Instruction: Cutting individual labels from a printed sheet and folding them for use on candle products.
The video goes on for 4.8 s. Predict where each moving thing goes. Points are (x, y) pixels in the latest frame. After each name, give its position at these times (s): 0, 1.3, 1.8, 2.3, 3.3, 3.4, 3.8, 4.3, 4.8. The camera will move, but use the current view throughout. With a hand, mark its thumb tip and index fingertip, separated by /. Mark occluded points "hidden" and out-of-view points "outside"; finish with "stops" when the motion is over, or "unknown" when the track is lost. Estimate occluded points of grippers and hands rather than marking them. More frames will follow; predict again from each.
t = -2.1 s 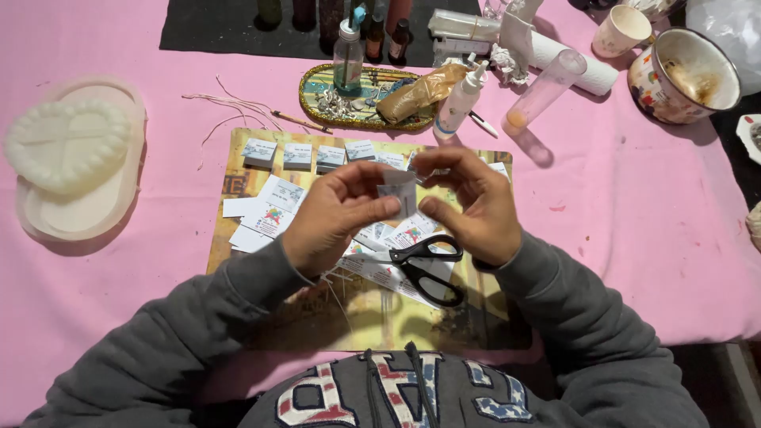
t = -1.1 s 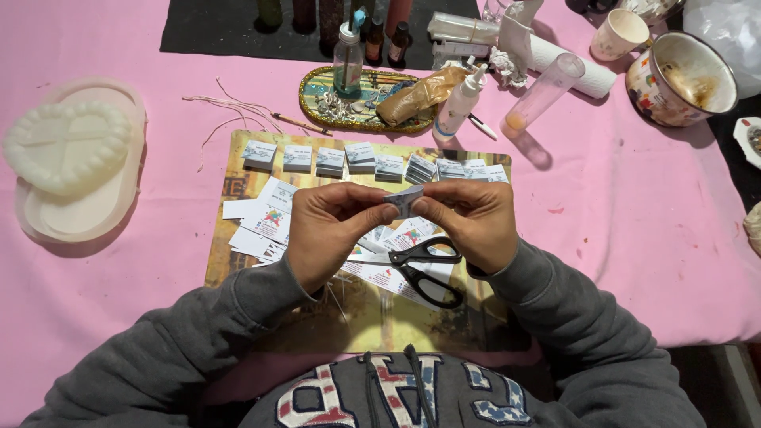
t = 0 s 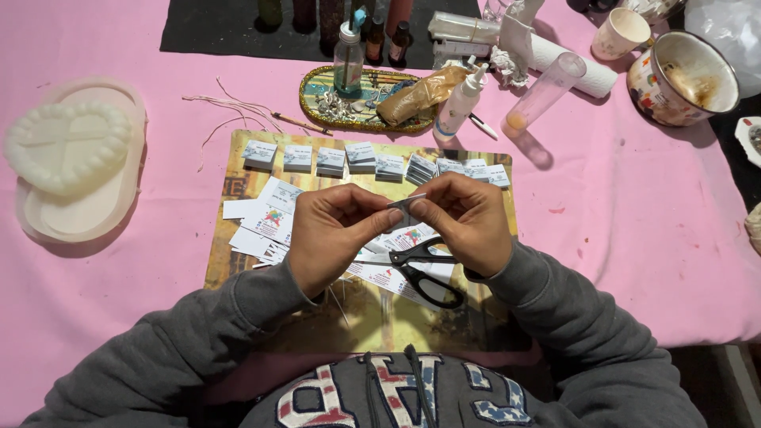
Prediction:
small printed paper label: (405, 204) (398, 199) hidden hidden hidden (283, 236) (233, 158) (235, 161) (243, 158)
left hand: (393, 216)/(392, 210) (384, 205)/(379, 201) (386, 237)/(379, 231) (378, 262)/(374, 252) (324, 301)/(344, 296) (265, 235)/(269, 221) (223, 140)/(222, 144) (228, 146)/(227, 153) (235, 144)/(228, 148)
right hand: (416, 207)/(415, 202) (422, 202)/(419, 199) (398, 236)/(403, 225) (400, 267)/(402, 252) (435, 302)/(433, 298) (438, 293)/(440, 289) (419, 313)/(421, 308) (421, 309)/(424, 304) (421, 307)/(425, 301)

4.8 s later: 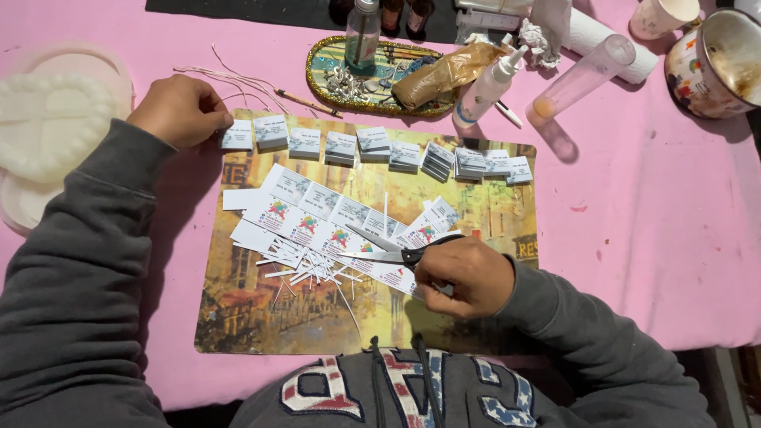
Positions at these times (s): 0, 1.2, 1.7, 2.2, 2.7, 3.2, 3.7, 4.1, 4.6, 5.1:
black-handled scissors: (411, 256) (498, 229) (533, 214) (532, 209) (542, 200) (517, 163) (476, 173) (442, 226) (421, 245) (416, 251)
small printed paper label: (429, 222) (440, 217) (448, 216) (442, 219) (439, 219) (473, 247) (437, 228) hidden (417, 218) (415, 211)
left hand: (229, 119)/(221, 123) (405, 231)/(442, 185) (405, 234)/(436, 186) (400, 239)/(433, 189) (391, 239)/(406, 213) (393, 213)/(388, 197) (388, 210)/(375, 202) (376, 199)/(356, 179) (380, 206)/(380, 198) (383, 208)/(381, 194)
right hand: (422, 291)/(427, 285) (523, 247)/(517, 215) (551, 236)/(549, 203) (545, 228)/(546, 198) (551, 222)/(555, 188) (507, 198)/(514, 146) (434, 228)/(439, 175) (471, 278)/(405, 228) (437, 303)/(394, 244) (424, 306)/(389, 254)

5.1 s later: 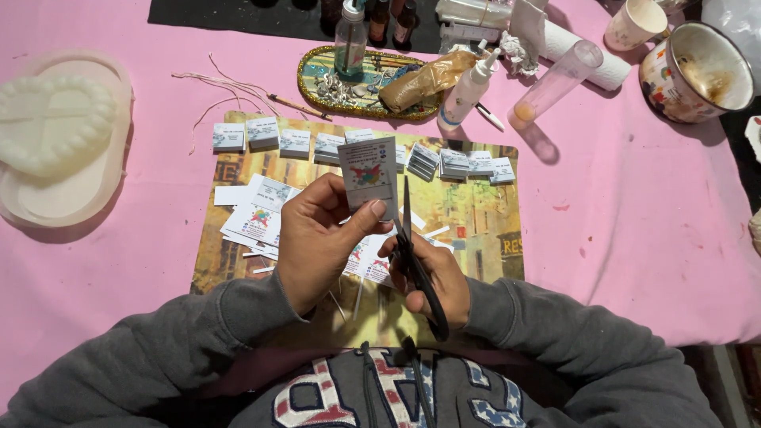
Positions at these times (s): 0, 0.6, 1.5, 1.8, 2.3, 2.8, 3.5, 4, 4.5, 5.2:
black-handled scissors: (407, 247) (407, 244) (448, 218) (411, 249) (410, 244) stops
small printed paper label: (371, 181) (376, 189) (384, 198) (373, 186) (380, 192) stops
left hand: (376, 207)/(375, 194) (383, 216)/(382, 208) (389, 222)/(384, 218) (380, 212)/(375, 208) (386, 218)/(381, 214) stops
right hand: (417, 303)/(385, 254) (416, 301)/(387, 246) (419, 253)/(418, 216) (415, 302)/(389, 255) (414, 300)/(389, 252) (415, 300)/(389, 250) (416, 299)/(389, 251) (416, 299)/(388, 249) (410, 296)/(392, 254) (395, 283)/(400, 264)

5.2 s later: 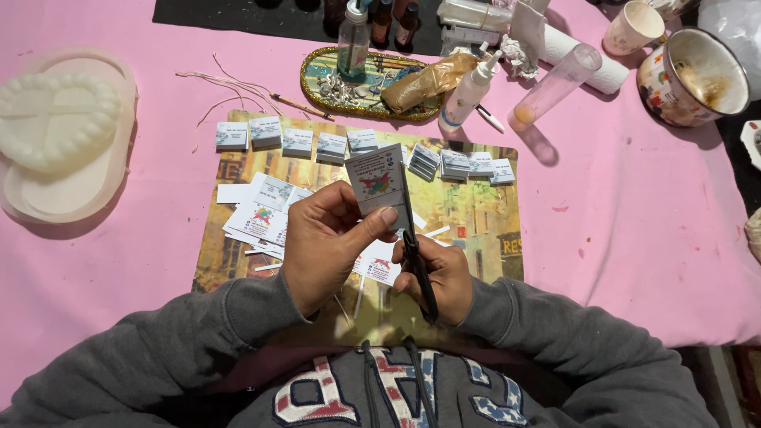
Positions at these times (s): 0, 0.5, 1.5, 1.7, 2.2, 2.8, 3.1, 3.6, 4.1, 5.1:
black-handled scissors: (410, 241) (407, 241) (413, 246) (412, 246) (451, 223) (426, 234) (426, 234) (424, 234) (424, 233) (434, 231)
small printed paper label: (378, 191) (372, 193) (384, 210) (384, 211) (373, 197) (376, 202) (375, 202) (376, 203) (375, 201) (371, 199)
left hand: (387, 216)/(383, 212) (369, 196)/(372, 195) (381, 212)/(383, 212) (382, 213)/(384, 213) (372, 205)/(364, 179) (382, 208)/(384, 181) (382, 210)/(384, 184) (383, 211)/(385, 183) (380, 208)/(384, 180) (382, 209)/(373, 159)
right hand: (395, 282)/(400, 262) (390, 280)/(399, 267) (391, 266)/(396, 266) (391, 266)/(395, 270) (431, 256)/(421, 238) (435, 282)/(405, 249) (433, 282)/(404, 249) (432, 283)/(403, 249) (425, 282)/(406, 249) (418, 271)/(415, 257)

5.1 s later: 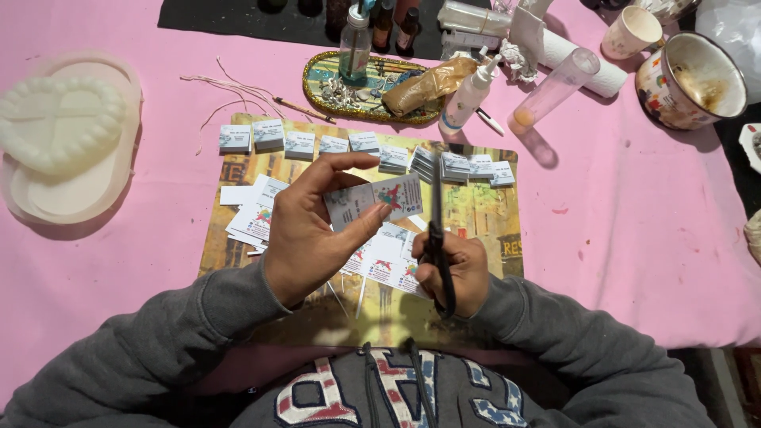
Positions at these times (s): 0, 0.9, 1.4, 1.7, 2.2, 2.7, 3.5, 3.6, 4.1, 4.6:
black-handled scissors: (436, 234) (418, 256) stops
small printed paper label: (373, 202) (380, 199) (404, 212) (415, 217) (403, 208) (402, 200) (407, 209) (406, 209) (408, 214) (410, 215)
left hand: (384, 212)/(376, 163) (377, 206)/(375, 180) (386, 213)/(394, 210) (398, 222)/(406, 211) (393, 215)/(401, 207) (403, 231)/(403, 213) (391, 219)/(392, 209) (392, 220)/(393, 211) stops
right hand: (420, 274)/(418, 260) (439, 259)/(428, 228) (439, 200)/(437, 177) (430, 196)/(440, 190) (421, 198)/(436, 183) (410, 227)/(410, 184) (419, 216)/(415, 194) (417, 215)/(413, 195) (417, 221)/(414, 205) (419, 223)/(416, 208)

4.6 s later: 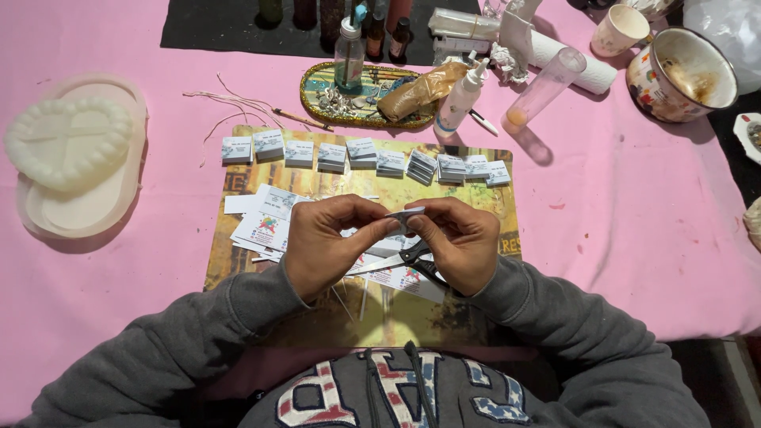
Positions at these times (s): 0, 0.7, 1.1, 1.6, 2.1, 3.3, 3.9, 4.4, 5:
small printed paper label: (405, 215) (401, 223) (400, 217) (396, 209) hidden hidden (398, 227) (393, 225) (387, 223)
left hand: (389, 226)/(387, 218) (390, 231)/(391, 221) (385, 223)/(384, 215) (381, 212)/(377, 207) (392, 238)/(391, 226) (398, 254)/(392, 249) (378, 217)/(375, 214) (252, 163)/(243, 120) (234, 152)/(227, 120)
right hand: (415, 223)/(412, 209) (414, 224)/(419, 221) (413, 218)/(418, 212) (418, 213)/(417, 208) (403, 231)/(405, 222) (412, 248)/(410, 242) (399, 248)/(406, 204) (410, 235)/(403, 225) (403, 233)/(408, 213)

